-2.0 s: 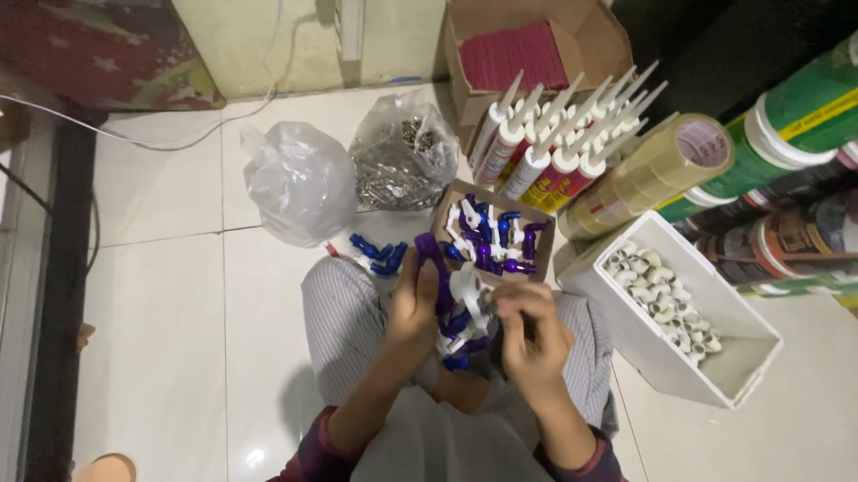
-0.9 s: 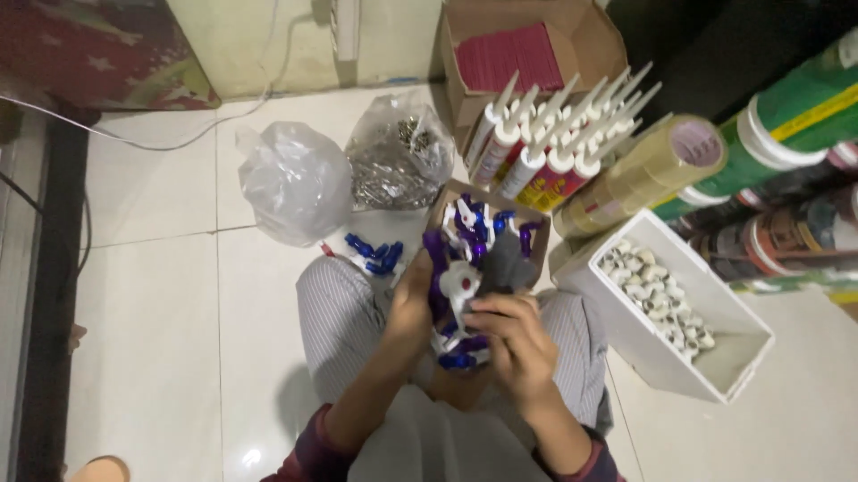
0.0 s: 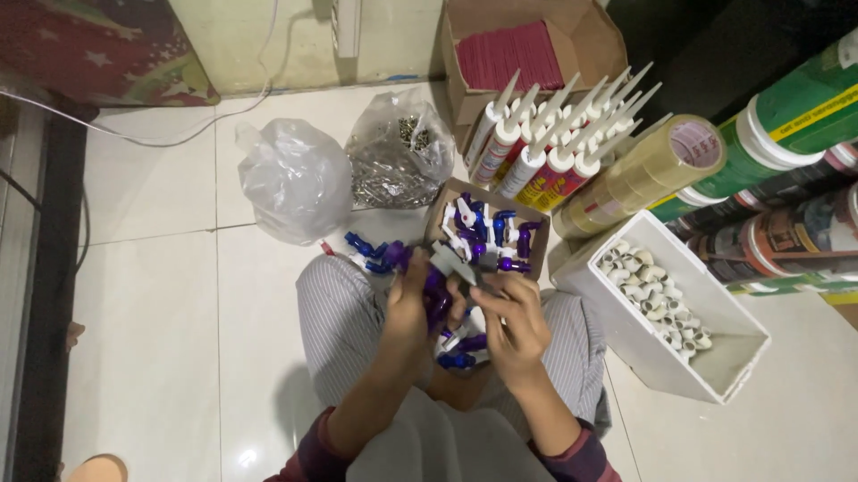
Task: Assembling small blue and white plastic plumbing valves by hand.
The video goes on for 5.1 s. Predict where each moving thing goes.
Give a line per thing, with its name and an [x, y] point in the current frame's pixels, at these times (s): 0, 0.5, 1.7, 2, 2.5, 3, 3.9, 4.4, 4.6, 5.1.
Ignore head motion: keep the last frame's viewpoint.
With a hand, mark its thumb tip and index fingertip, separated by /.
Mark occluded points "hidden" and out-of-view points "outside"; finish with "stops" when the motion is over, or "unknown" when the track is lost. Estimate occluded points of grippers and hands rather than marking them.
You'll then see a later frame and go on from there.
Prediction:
purple plastic tap with white handle: [430, 278] [435, 282] [456, 280] [461, 267] [457, 258] [459, 276] [456, 271] [452, 278] [438, 280] [460, 308]
dark grey cloth: [469, 292] [500, 282] [482, 294] [474, 303] [463, 319] [470, 312] [525, 291] [477, 313] [498, 309] [487, 324]
left hand: [418, 253]/[446, 276] [403, 262]/[436, 241] [455, 272]/[465, 268] [470, 249]/[476, 247] [449, 248]/[447, 240] [459, 273]/[450, 265] [452, 268]/[446, 258] [448, 275]/[443, 266] [403, 274]/[439, 273] [439, 259]/[462, 293]
right hand: [480, 291]/[473, 291] [517, 283]/[523, 283] [474, 297]/[478, 277] [472, 291]/[492, 276] [459, 294]/[487, 283] [472, 291]/[509, 279] [541, 291]/[574, 279] [493, 290]/[502, 258] [559, 278]/[575, 255] [489, 303]/[476, 309]

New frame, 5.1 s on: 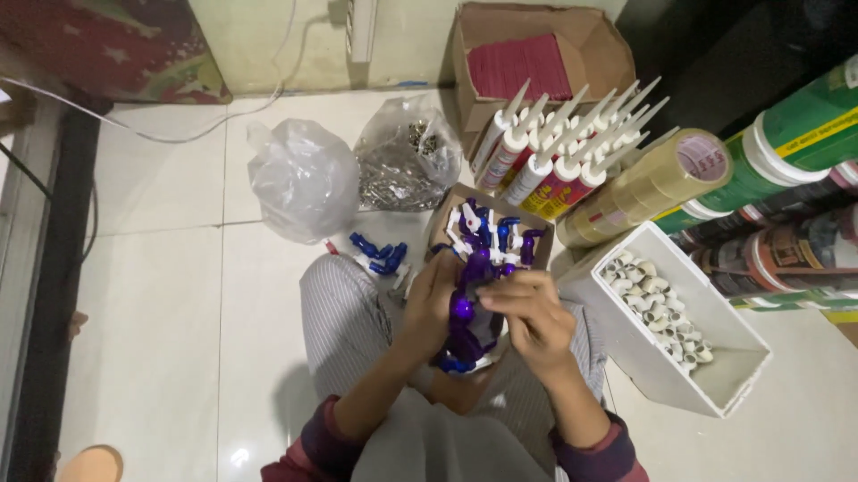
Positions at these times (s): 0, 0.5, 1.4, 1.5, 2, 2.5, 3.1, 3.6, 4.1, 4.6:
purple plastic tap with white handle: [464, 303] [472, 307] [475, 314] [470, 316] [477, 320] [472, 315] [474, 318] [480, 311] [481, 297] [451, 289]
dark grey cloth: [491, 319] [471, 303] [483, 292] [484, 286] [496, 276] [499, 323] [494, 304] [516, 296] stops
left hand: [444, 253]/[466, 287] [448, 253]/[468, 284] [469, 260]/[471, 276] [457, 265]/[461, 272] [466, 275]/[465, 277] [460, 276]/[453, 274] [471, 260]/[502, 294] [449, 288]/[443, 270] [470, 285]/[449, 256] [420, 265]/[418, 245]
right hand: [493, 298]/[480, 303] [505, 365]/[467, 331] [485, 338]/[466, 315] [494, 321]/[480, 310] [512, 301]/[477, 288] [493, 280]/[486, 280] [514, 300]/[499, 278] [496, 311]/[521, 284] [508, 307]/[545, 284] [537, 291]/[558, 275]

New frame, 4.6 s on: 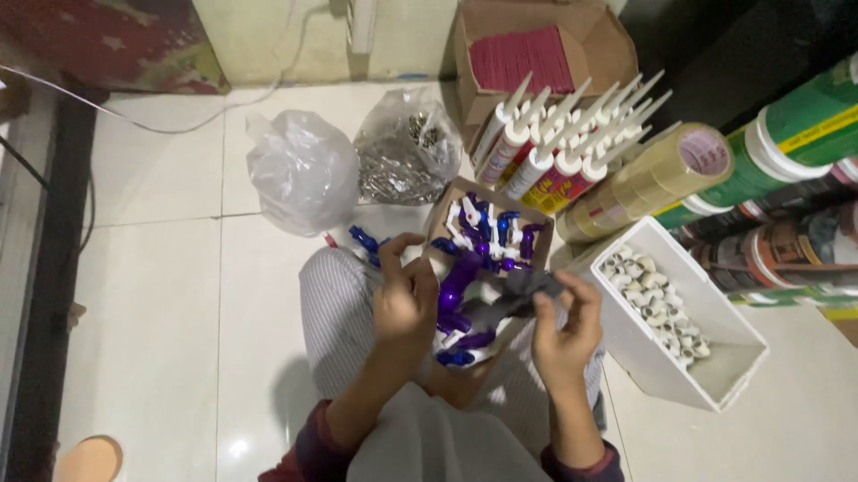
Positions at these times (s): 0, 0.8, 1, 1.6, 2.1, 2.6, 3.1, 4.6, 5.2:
purple plastic tap with white handle: [454, 289] [473, 315] [470, 317] [472, 309] [481, 307] [456, 300] [452, 287] [469, 296] [470, 297]
dark grey cloth: [513, 299] [494, 287] [488, 291] [489, 319] [472, 351] [456, 325] [464, 306] [502, 318] [491, 299]
left hand: [424, 265]/[421, 245] [451, 275]/[453, 262] [452, 267]/[462, 263] [458, 288]/[468, 261] [467, 280]/[485, 268] [449, 279]/[458, 269] [441, 263]/[448, 254] [475, 282]/[472, 256] [471, 279]/[475, 260]
right hand: [539, 292]/[561, 277] [508, 309]/[484, 312] [490, 324]/[480, 311] [480, 330]/[489, 317] [498, 330]/[518, 299] [473, 339]/[466, 333] [470, 342]/[468, 323] [507, 304]/[520, 276] [499, 304]/[495, 306]

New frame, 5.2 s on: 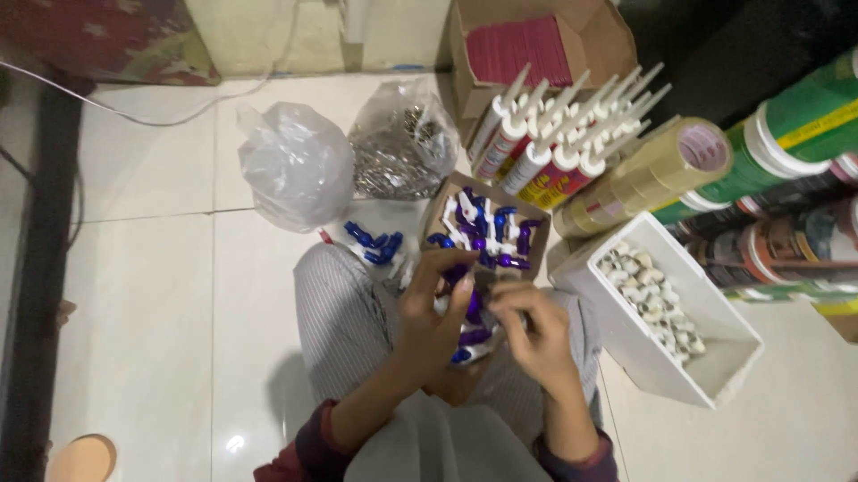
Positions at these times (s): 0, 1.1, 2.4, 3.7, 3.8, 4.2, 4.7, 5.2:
purple plastic tap with white handle: [466, 295] [472, 261] [443, 301] hidden hidden hidden hidden hidden
purple plastic tap with white handle: hidden hidden hidden [478, 256] [478, 258] [467, 268] [463, 266] [478, 291]
dark grey cloth: [488, 295] [468, 351] [468, 351] [550, 297] [551, 284] [511, 274] [511, 281] [519, 287]
left hand: [467, 276]/[472, 257] [464, 253]/[454, 244] [474, 329]/[482, 310] [472, 247]/[486, 222] [471, 251]/[487, 233] [470, 262]/[475, 252] [461, 250]/[465, 240] [497, 308]/[499, 253]
right hand: [496, 300]/[492, 302] [493, 300]/[499, 277] [485, 326]/[491, 316] [571, 263]/[581, 278] [569, 274]/[582, 263] [507, 271]/[515, 249] [481, 293]/[486, 280] [509, 281]/[518, 265]

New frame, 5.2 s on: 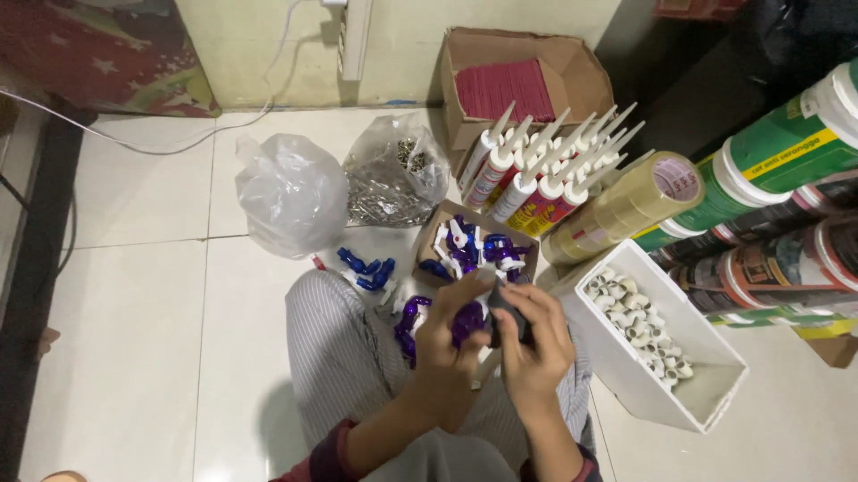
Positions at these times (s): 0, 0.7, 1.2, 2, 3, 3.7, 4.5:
purple plastic tap with white handle: [468, 319] [456, 329] [445, 320] [438, 322] [429, 308] [444, 311] [460, 325]
dark grey cloth: [507, 315] [506, 314] [528, 316] [468, 310] [472, 331] [458, 362] [485, 343]
left hand: [485, 335]/[488, 282] [490, 325]/[481, 299] [474, 323]/[456, 306] [460, 298]/[466, 295] [443, 291]/[427, 280] [448, 308]/[469, 292] [444, 301]/[473, 285]
right hand: [498, 309]/[506, 293] [497, 307]/[505, 297] [547, 291]/[546, 280] [449, 334]/[456, 318] [475, 325]/[471, 316] [464, 343]/[461, 326] [484, 317]/[485, 304]

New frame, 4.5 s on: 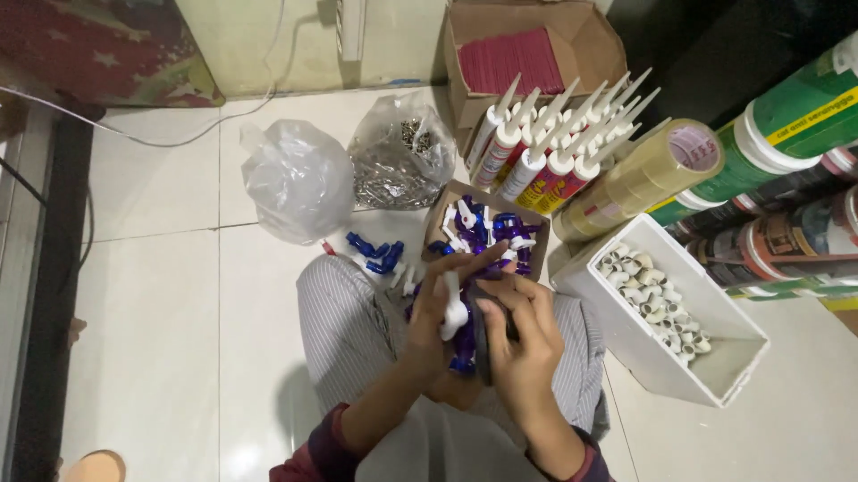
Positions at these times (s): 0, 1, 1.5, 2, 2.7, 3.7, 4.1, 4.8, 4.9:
purple plastic tap with white handle: [460, 308] [472, 314] [470, 312] [453, 296] [451, 294] [475, 277] [462, 268] [455, 277] [460, 260]
dark grey cloth: [488, 325] [502, 286] [501, 297] [490, 313] [483, 305] [504, 294] [478, 302] [496, 286] [490, 294]
left hand: [443, 283]/[473, 267] [495, 326]/[451, 242] [493, 329]/[468, 247] [451, 290]/[439, 277] [436, 276]/[457, 276] [465, 301]/[471, 319] [443, 282]/[455, 256] [460, 309]/[466, 294] [464, 316]/[441, 285]
right hand: [486, 299]/[487, 286] [505, 295]/[495, 293] [504, 290]/[496, 279] [503, 301]/[491, 305] [456, 338]/[454, 328] [503, 288]/[509, 289] [462, 306]/[474, 296] [484, 292]/[487, 292] [461, 314]/[466, 311]

